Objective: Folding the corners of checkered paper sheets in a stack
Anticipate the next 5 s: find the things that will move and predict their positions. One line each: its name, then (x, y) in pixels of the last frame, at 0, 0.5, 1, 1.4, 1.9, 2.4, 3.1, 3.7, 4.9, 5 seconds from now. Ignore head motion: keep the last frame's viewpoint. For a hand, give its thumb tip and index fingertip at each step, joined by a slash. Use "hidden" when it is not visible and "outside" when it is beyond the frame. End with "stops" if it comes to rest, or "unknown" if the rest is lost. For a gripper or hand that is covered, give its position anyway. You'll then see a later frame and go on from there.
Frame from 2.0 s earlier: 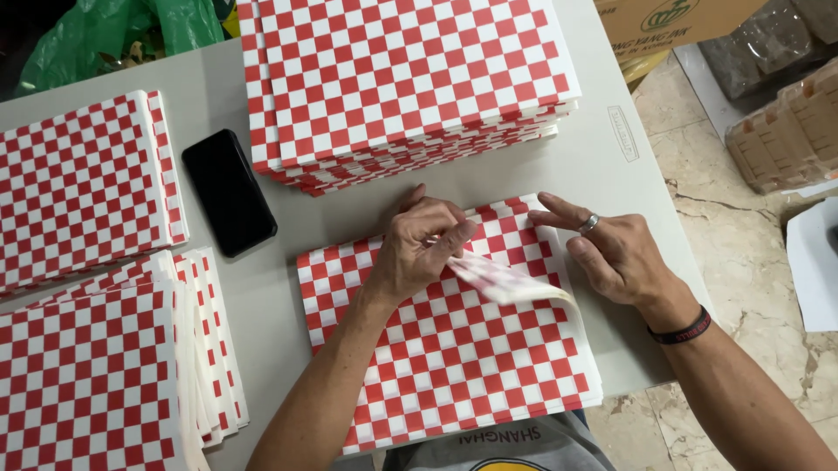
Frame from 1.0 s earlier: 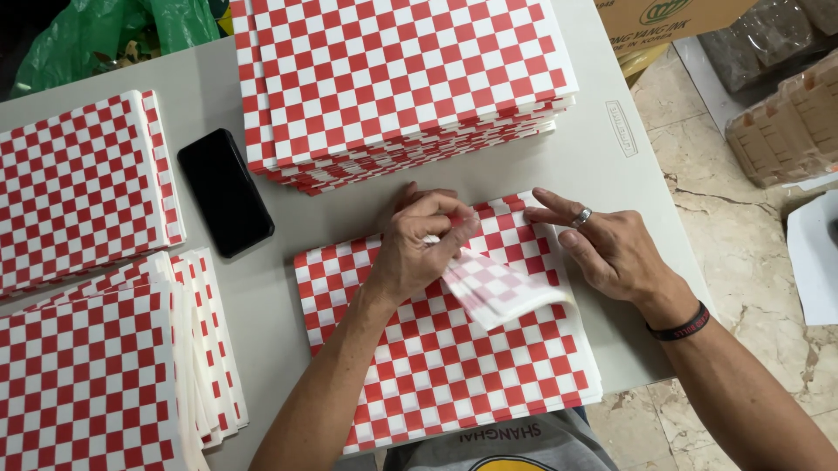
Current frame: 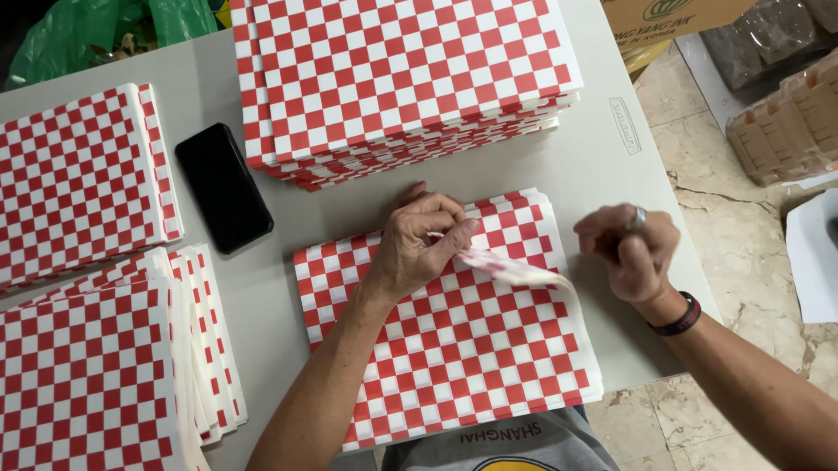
left hand: (474, 226)/(470, 249) (473, 225)/(463, 246) (470, 228)/(463, 248) (481, 240)/(462, 250) (482, 236)/(461, 248) (484, 239)/(479, 211) (479, 229)/(478, 226) (488, 248)/(469, 244) (484, 239)/(479, 231) (485, 240)/(480, 217)
right hand: (629, 222)/(587, 234) (760, 343)/(676, 328) (811, 378)/(720, 357) (613, 249)/(593, 210) (555, 250)/(517, 202) (543, 231)/(541, 208) (559, 229)/(532, 227) (556, 256)/(525, 208) (584, 229)/(555, 185) (591, 228)/(568, 180)

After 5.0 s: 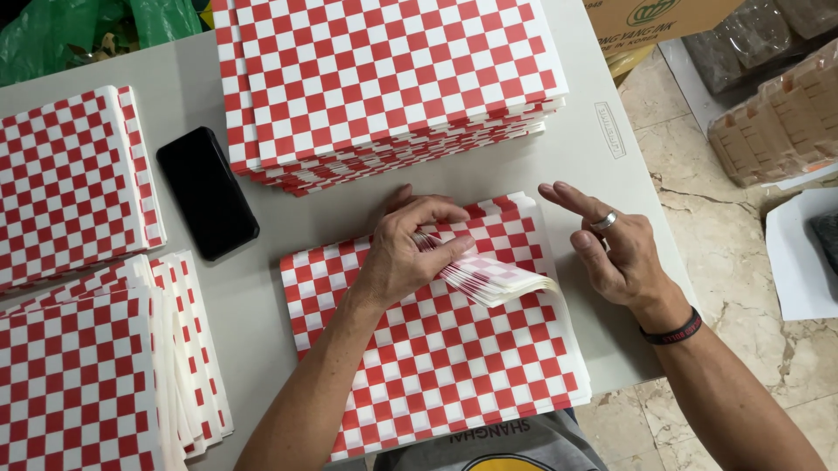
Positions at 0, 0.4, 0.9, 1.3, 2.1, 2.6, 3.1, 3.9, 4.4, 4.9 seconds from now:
left hand: (473, 245)/(468, 222) (472, 244)/(464, 236) (473, 244)/(472, 237) (464, 246)/(450, 266) (479, 252)/(457, 269) (467, 258)/(463, 255) (452, 228)/(456, 262) (472, 244)/(458, 232) (471, 247)/(452, 252) (471, 240)/(450, 259)
right hand: (576, 233)/(554, 185) (556, 239)/(530, 222) (540, 230)/(526, 236) (530, 234)/(529, 242) (527, 237)/(527, 243) (540, 241)/(524, 237) (579, 269)/(532, 217) (581, 241)/(544, 196) (556, 257)/(521, 212) (557, 240)/(528, 200)

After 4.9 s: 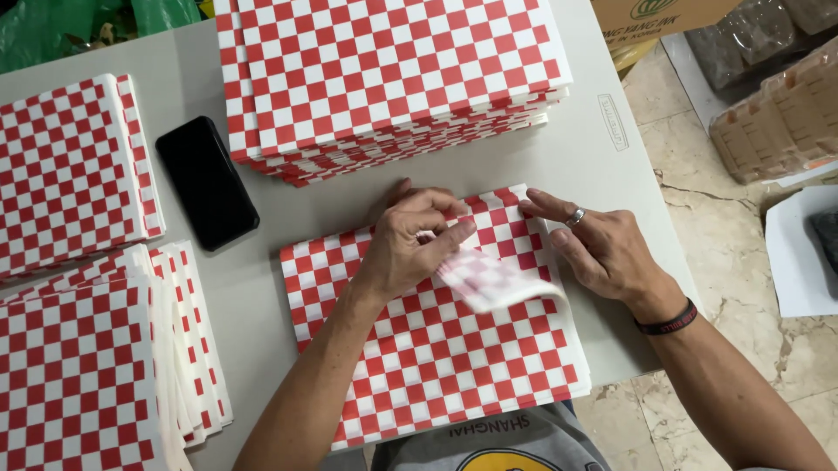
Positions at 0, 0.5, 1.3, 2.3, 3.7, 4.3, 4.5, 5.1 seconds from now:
left hand: (474, 231)/(452, 250) (475, 240)/(461, 215) (479, 242)/(461, 225) (479, 232)/(466, 213) (474, 233)/(448, 244) stops
right hand: (559, 231)/(531, 191) (581, 231)/(549, 182) (578, 231)/(546, 185) (594, 224)/(559, 172) (552, 248)/(521, 201) (554, 238)/(526, 193) (546, 249)/(517, 202) (558, 234)/(528, 191)

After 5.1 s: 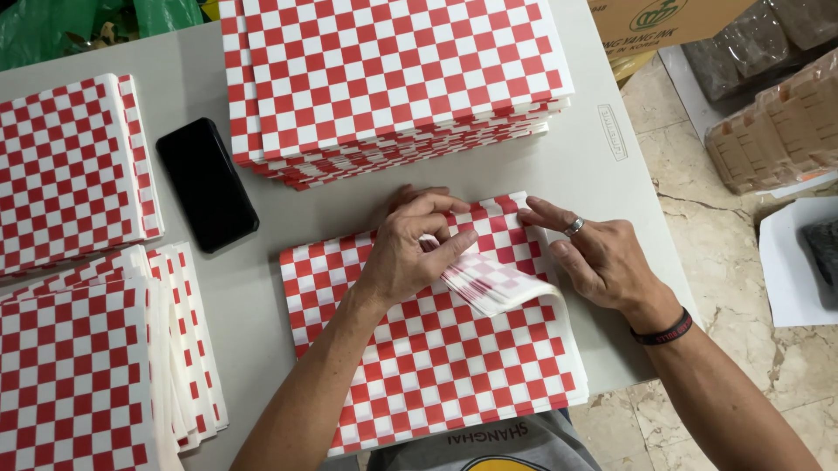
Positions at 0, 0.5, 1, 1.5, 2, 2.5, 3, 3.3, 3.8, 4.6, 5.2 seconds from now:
left hand: (474, 237)/(448, 256) (471, 225)/(453, 241) (472, 238)/(447, 252) (475, 229)/(453, 254) (476, 232)/(461, 226) (474, 233)/(451, 253) (475, 225)/(456, 246) (472, 229)/(451, 253) (472, 230)/(450, 252) (475, 237)/(449, 259) (480, 245)/(459, 239)
right hand: (558, 243)/(529, 200) (571, 240)/(542, 193) (551, 256)/(522, 209) (559, 240)/(534, 199) (571, 241)/(543, 193) (551, 249)/(524, 203) (575, 240)/(545, 193) (559, 241)/(531, 198) (549, 254)/(518, 211) (568, 244)/(536, 199) (576, 242)/(543, 196)

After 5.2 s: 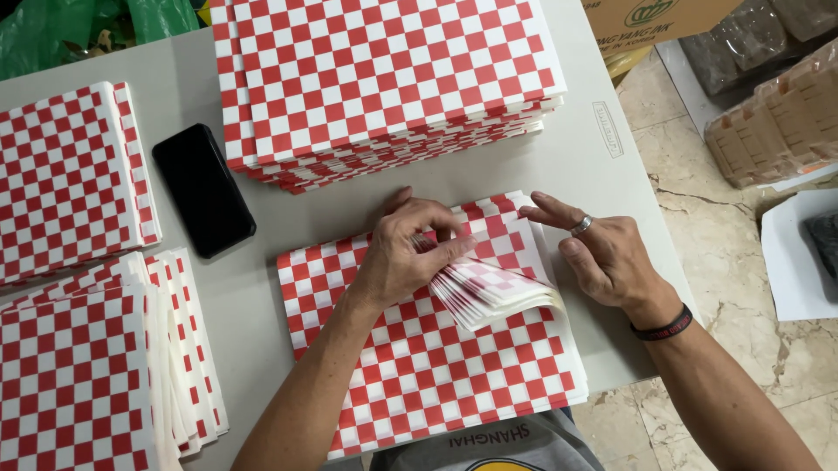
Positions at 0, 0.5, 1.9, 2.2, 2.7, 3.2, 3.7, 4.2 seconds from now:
left hand: (475, 245)/(455, 239) (471, 245)/(452, 248) (475, 237)/(445, 251) (471, 239)/(446, 250) (472, 247)/(456, 232) (473, 241)/(449, 252) (472, 234)/(445, 255) (476, 245)/(458, 233)
right hand: (572, 240)/(539, 194) (557, 247)/(524, 203) (552, 241)/(524, 198) (553, 245)/(520, 203) (573, 236)/(540, 189) (549, 246)/(519, 202) (562, 236)/(531, 191) (562, 245)/(533, 196)

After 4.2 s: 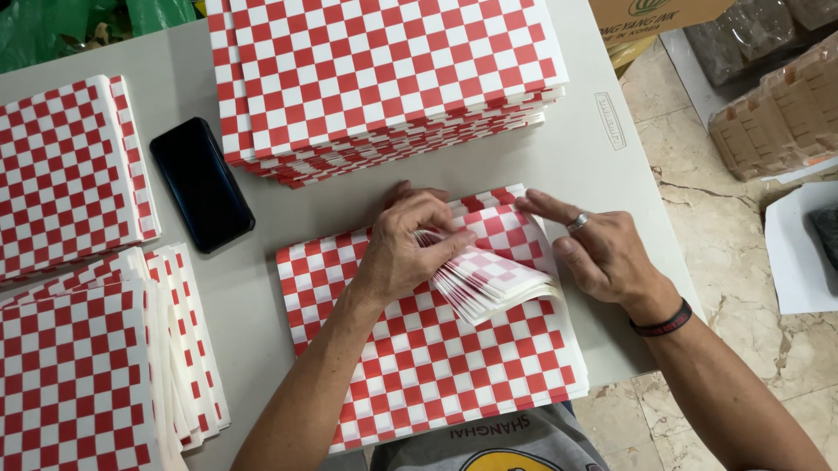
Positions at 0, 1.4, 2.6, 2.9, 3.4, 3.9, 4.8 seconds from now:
left hand: (474, 240)/(456, 227) (470, 232)/(443, 247) (472, 230)/(452, 225) (472, 229)/(445, 250) (471, 231)/(448, 226) (472, 229)/(445, 248) (466, 227)/(444, 247)

